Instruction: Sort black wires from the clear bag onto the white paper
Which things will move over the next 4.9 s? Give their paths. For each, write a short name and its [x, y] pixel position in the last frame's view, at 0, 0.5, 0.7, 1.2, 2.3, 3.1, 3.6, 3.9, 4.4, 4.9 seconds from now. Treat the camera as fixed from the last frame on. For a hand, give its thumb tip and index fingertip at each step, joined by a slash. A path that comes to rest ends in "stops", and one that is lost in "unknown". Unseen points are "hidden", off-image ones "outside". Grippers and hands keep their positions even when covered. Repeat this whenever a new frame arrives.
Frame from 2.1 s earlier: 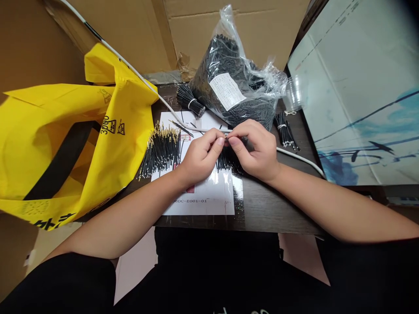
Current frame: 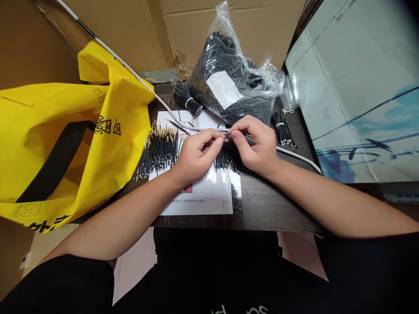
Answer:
thin black wire with metal tip: hidden hidden hidden hidden hidden hidden hidden hidden [191, 134] [212, 131]
left hand: [224, 140]/[227, 143] [221, 138]/[222, 142] [224, 137]/[221, 145] [229, 139]/[224, 142] [209, 145]/[212, 123] [224, 173]/[229, 175] [228, 189]/[225, 194] [229, 190]/[225, 195] [223, 179]/[225, 187] [210, 132]/[214, 138]
right hand: [233, 134]/[231, 138] [230, 135]/[225, 136] [229, 136]/[222, 132] [229, 137]/[217, 128] [244, 126]/[231, 124] [223, 119]/[212, 119] [178, 139]/[179, 142] [178, 147]/[180, 151] [199, 131]/[194, 135] [214, 133]/[201, 120]

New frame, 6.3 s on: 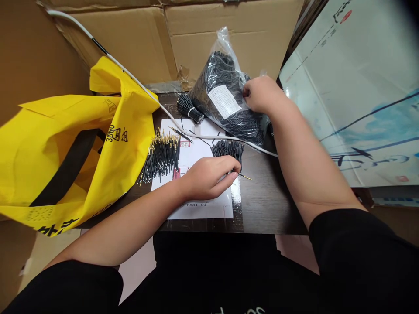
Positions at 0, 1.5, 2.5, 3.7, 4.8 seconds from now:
thin black wire with metal tip: [240, 174] [219, 140] [219, 142] [220, 143] hidden
left hand: [236, 175]/[238, 175] [217, 145]/[218, 148] [220, 144]/[219, 148] [224, 146]/[221, 140] [214, 150]/[220, 138]
right hand: [248, 100]/[243, 100] [229, 143]/[218, 142] [228, 144]/[220, 146] [228, 145]/[219, 137] [233, 142]/[227, 134]

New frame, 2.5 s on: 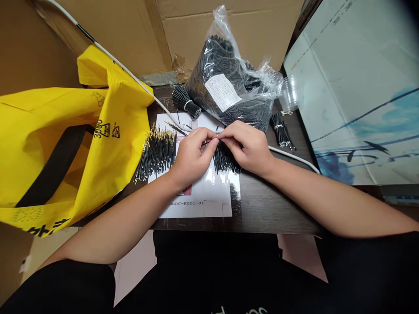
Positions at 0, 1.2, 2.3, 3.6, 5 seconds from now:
left hand: [217, 140]/[216, 144] [222, 141]/[219, 134] [211, 146]/[218, 133] [228, 186]/[230, 191] [221, 144]/[227, 150]
right hand: [225, 139]/[218, 142] [226, 140]/[216, 131] [231, 137]/[224, 128] [168, 149]/[172, 150] [211, 139]/[197, 134]

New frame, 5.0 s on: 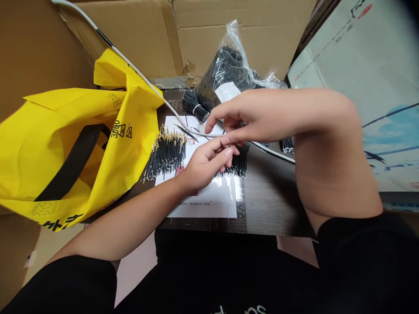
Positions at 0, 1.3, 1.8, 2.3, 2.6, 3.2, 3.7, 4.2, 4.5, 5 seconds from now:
left hand: [233, 147]/[236, 154] [233, 151]/[235, 158] [232, 149]/[232, 152] [225, 143]/[225, 148] [224, 141]/[224, 145] [229, 142]/[225, 148] [227, 141]/[224, 147] [226, 143]/[225, 146] [226, 147]/[226, 145] [231, 148]/[229, 149]
right hand: [223, 143]/[209, 138] [257, 95]/[256, 92] [271, 78]/[265, 74] [237, 139]/[223, 138] [235, 148]/[223, 143] [229, 158]/[223, 156] [234, 154]/[226, 152] [236, 151]/[226, 150] [234, 147]/[229, 144] [233, 146]/[232, 145]

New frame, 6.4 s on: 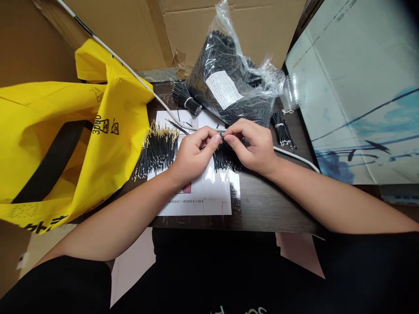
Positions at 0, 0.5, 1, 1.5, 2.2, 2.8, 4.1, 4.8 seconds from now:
left hand: [223, 136]/[219, 146] [224, 137]/[219, 146] [223, 139]/[220, 146] [222, 139]/[220, 146] [223, 141]/[223, 146] [220, 142]/[220, 147] [227, 144]/[227, 143] [227, 142]/[226, 141]
right hand: [227, 139]/[226, 140] [226, 139]/[226, 142] [225, 140]/[226, 143] [226, 138]/[228, 143] [226, 139]/[228, 143] [225, 140]/[228, 147] [227, 135]/[221, 129] [225, 136]/[221, 133]

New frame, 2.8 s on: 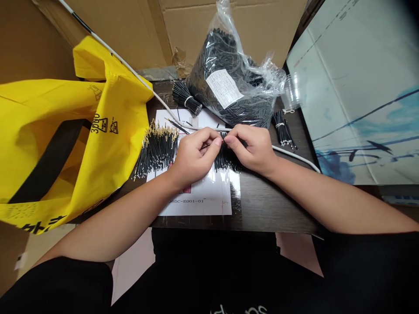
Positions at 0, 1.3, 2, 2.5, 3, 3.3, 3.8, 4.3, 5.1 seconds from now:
left hand: [221, 141]/[220, 147] [228, 143]/[228, 143] [228, 141]/[226, 140] [228, 144]/[227, 146] [230, 144]/[226, 147] [229, 143]/[225, 146] [224, 144]/[225, 149] [218, 131]/[224, 142] [223, 141]/[224, 149]
right hand: [226, 140]/[229, 146] [227, 134]/[221, 129] [226, 135]/[221, 132] [226, 136]/[222, 134] [227, 140]/[220, 138] [227, 142]/[221, 141] [227, 138]/[229, 142] [235, 129]/[235, 134] [236, 129]/[234, 133]

